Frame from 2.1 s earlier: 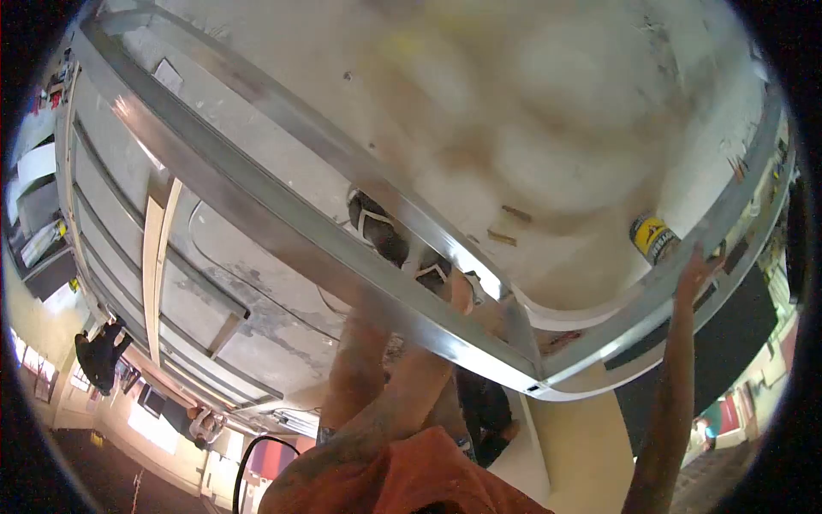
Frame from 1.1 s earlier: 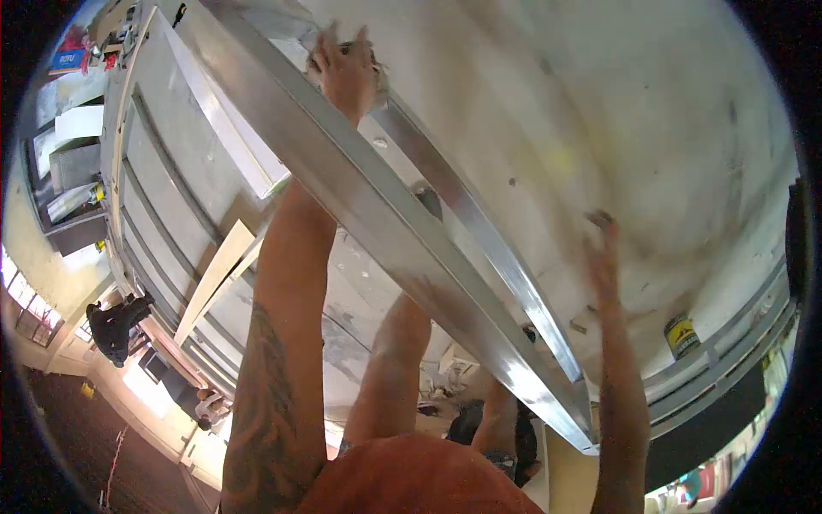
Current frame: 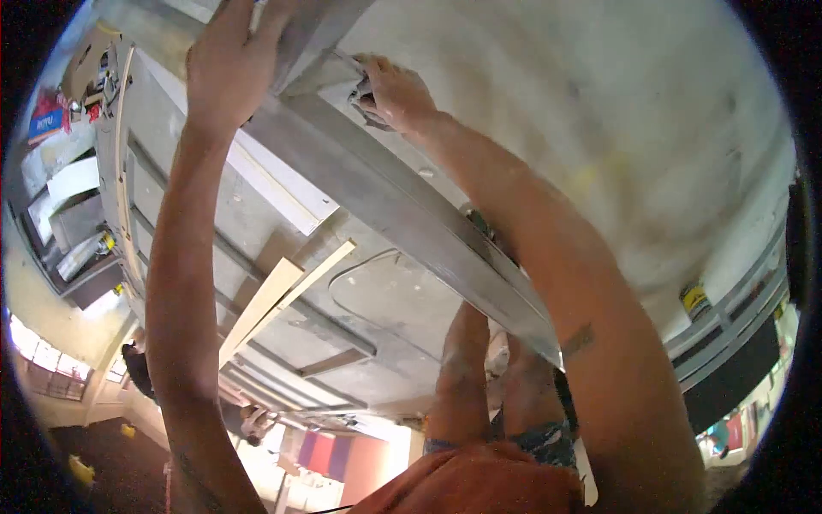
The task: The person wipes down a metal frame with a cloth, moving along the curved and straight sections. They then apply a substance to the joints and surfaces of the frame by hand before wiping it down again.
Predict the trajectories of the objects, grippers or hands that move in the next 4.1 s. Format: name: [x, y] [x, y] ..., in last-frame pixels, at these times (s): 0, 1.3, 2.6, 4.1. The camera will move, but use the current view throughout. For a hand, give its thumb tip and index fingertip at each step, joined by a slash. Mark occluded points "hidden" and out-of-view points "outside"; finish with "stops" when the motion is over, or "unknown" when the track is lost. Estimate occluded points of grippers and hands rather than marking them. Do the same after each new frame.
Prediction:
grey wiping cloth: [369, 98] [572, 286] [385, 92] [322, 120]
left hand: outside [222, 23]/[230, 24] outside/[281, 13] outside
right hand: [364, 87]/[378, 50] [566, 290]/[570, 271] [369, 122]/[354, 94] [313, 114]/[323, 103]

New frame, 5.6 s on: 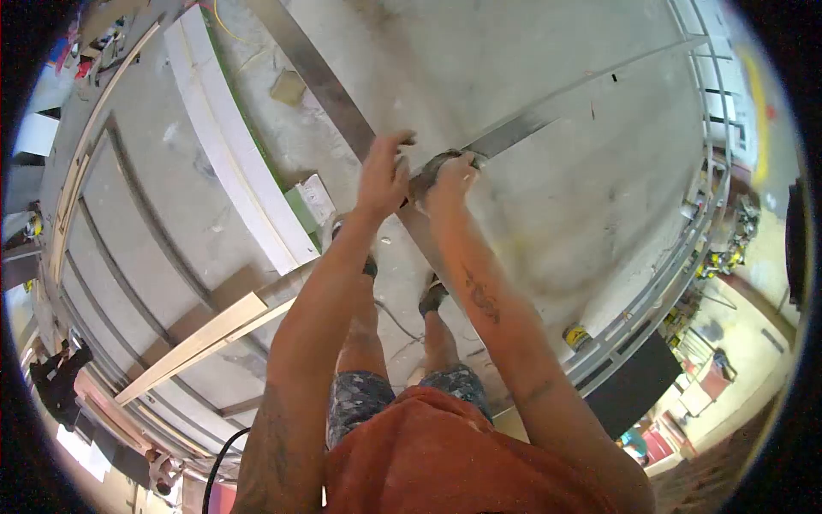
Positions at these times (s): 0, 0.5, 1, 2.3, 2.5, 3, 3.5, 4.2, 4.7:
grey wiping cloth: [443, 170] [471, 133] [565, 93] [438, 197] [457, 194] [536, 107] [381, 163] [383, 169] outside
left hand: [400, 161]/[406, 136] [353, 296]/[350, 291] [344, 243]/[350, 233] [369, 263]/[377, 256] [371, 253]/[379, 245] [333, 256]/[340, 243] [347, 261]/[351, 246] [351, 237]/[357, 225] [321, 201]/[329, 193]
right hand: [443, 155]/[453, 153] [454, 146]/[450, 136] [546, 100]/[548, 90] [468, 167]/[445, 157] [469, 171]/[450, 170] [525, 107]/[529, 97] [351, 164]/[369, 133] [365, 181]/[363, 140] outside

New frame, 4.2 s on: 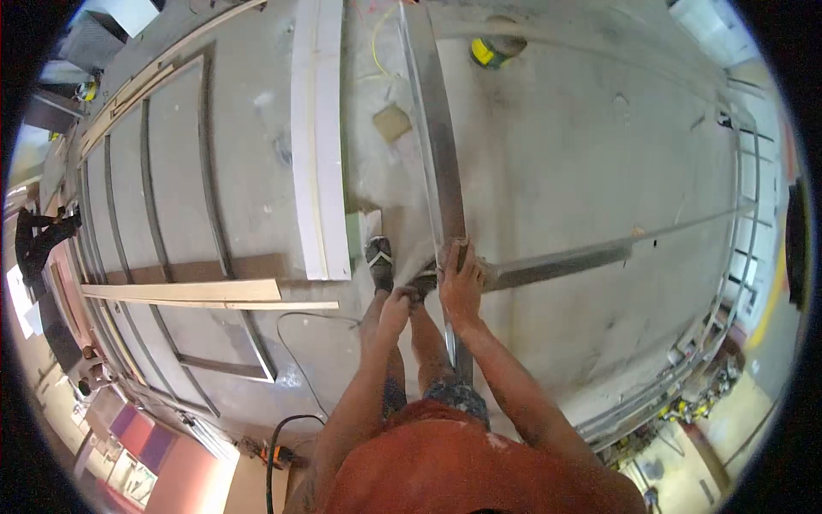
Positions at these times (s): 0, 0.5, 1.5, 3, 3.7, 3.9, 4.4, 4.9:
grey wiping cloth: [461, 263] [417, 19] [478, 243] [428, 241] [400, 257] [439, 209] [421, 129] [427, 82]
left hand: [405, 295]/[413, 287] [393, 255]/[401, 250] [411, 257]/[423, 256] [424, 239]/[428, 229] [401, 254]/[402, 247] [439, 225]/[429, 212] [433, 134]/[407, 125] [438, 90]/[431, 71]
right hand: [442, 264]/[458, 236] [404, 27]/outside [465, 213]/[454, 223] [510, 237]/[512, 242] [513, 237]/[514, 242] [514, 238]/[514, 243] [515, 240]/[516, 247] [515, 246]/[518, 248]

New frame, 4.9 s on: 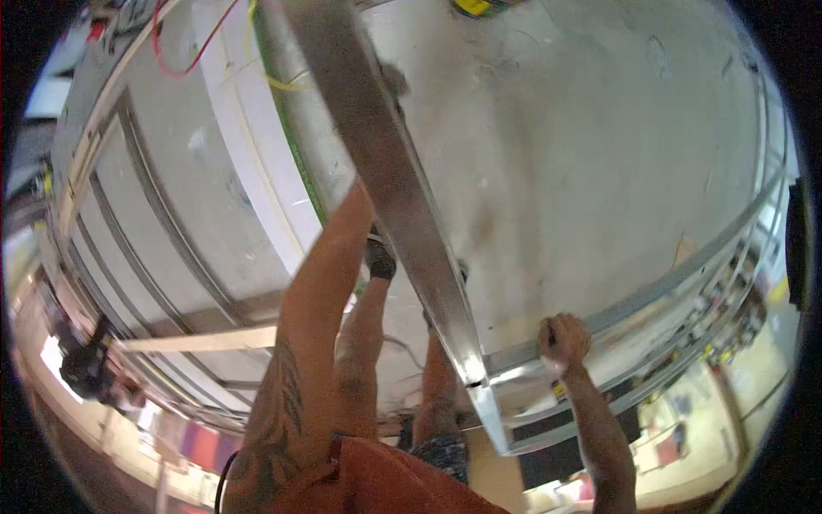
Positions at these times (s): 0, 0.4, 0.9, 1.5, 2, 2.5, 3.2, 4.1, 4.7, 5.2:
grey wiping cloth: [389, 82] [382, 61] [434, 183] [439, 183] [422, 130] [379, 143] [283, 180] outside outside outside
small dark sandpaper piece: [550, 333] [553, 334] [557, 337] [559, 340] [557, 333] [553, 334] [552, 312] [505, 202] outside [424, 66]
left hand: [410, 91]/[392, 61] [401, 84]/[392, 75] [451, 202]/[437, 186] [443, 202]/[457, 186] [432, 146]/[434, 124] [422, 269]/[432, 255] [249, 133]/[292, 138] outside outside outside
right hand: [544, 321]/[548, 323] [552, 324]/[555, 327] [556, 327]/[558, 330] [559, 330]/[564, 333] [557, 324]/[560, 328] [550, 328]/[557, 327] [550, 304]/[554, 307] [512, 183]/[499, 182] [507, 6]/[490, 15] [437, 63]/[443, 69]

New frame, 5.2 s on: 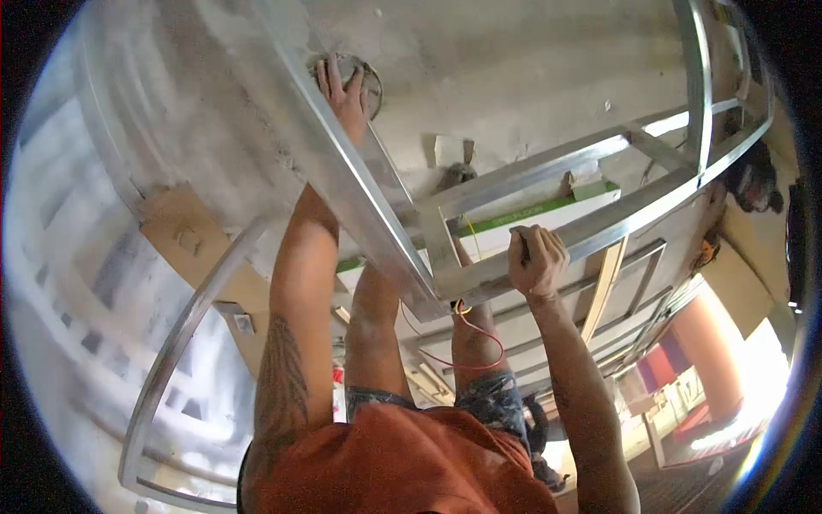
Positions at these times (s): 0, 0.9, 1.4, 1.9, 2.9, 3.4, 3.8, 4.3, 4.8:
grey wiping cloth: [342, 75] [351, 92] [379, 181] outside outside [265, 81] outside outside outside
left hand: [364, 87]/[356, 68] [366, 104]/[352, 85] [375, 146]/[347, 138] outside outside [280, 45]/[296, 39] outside [267, 111]/[290, 109] [281, 4]/outside

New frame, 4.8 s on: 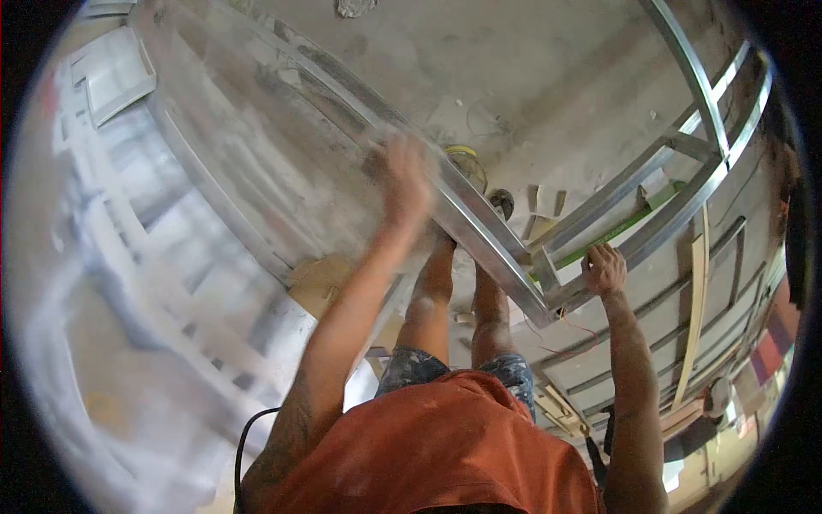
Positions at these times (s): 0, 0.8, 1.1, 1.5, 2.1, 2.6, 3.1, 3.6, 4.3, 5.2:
grey wiping cloth: [398, 154] [338, 84] [527, 283] [419, 173] [226, 19] [246, 21] [208, 1] [307, 85] hidden [252, 7]
left hand: [430, 160]/[421, 140] [366, 97]/[351, 90] [534, 298]/[536, 286] [445, 203]/[443, 185] [235, 10]/[232, 8] [264, 9]/[256, 18] [221, 1]/outside [282, 73]/[302, 80] [272, 65]/[292, 65] [260, 2]/[246, 0]
right hand: [589, 255]/[592, 253] [591, 258]/[596, 255] [592, 253]/[597, 252] [586, 245]/[592, 242] [345, 102]/[363, 101] [375, 66]/[385, 87] [377, 69]/[387, 88] [372, 68]/[376, 88] [365, 71]/[371, 87] [377, 80]/[376, 97]

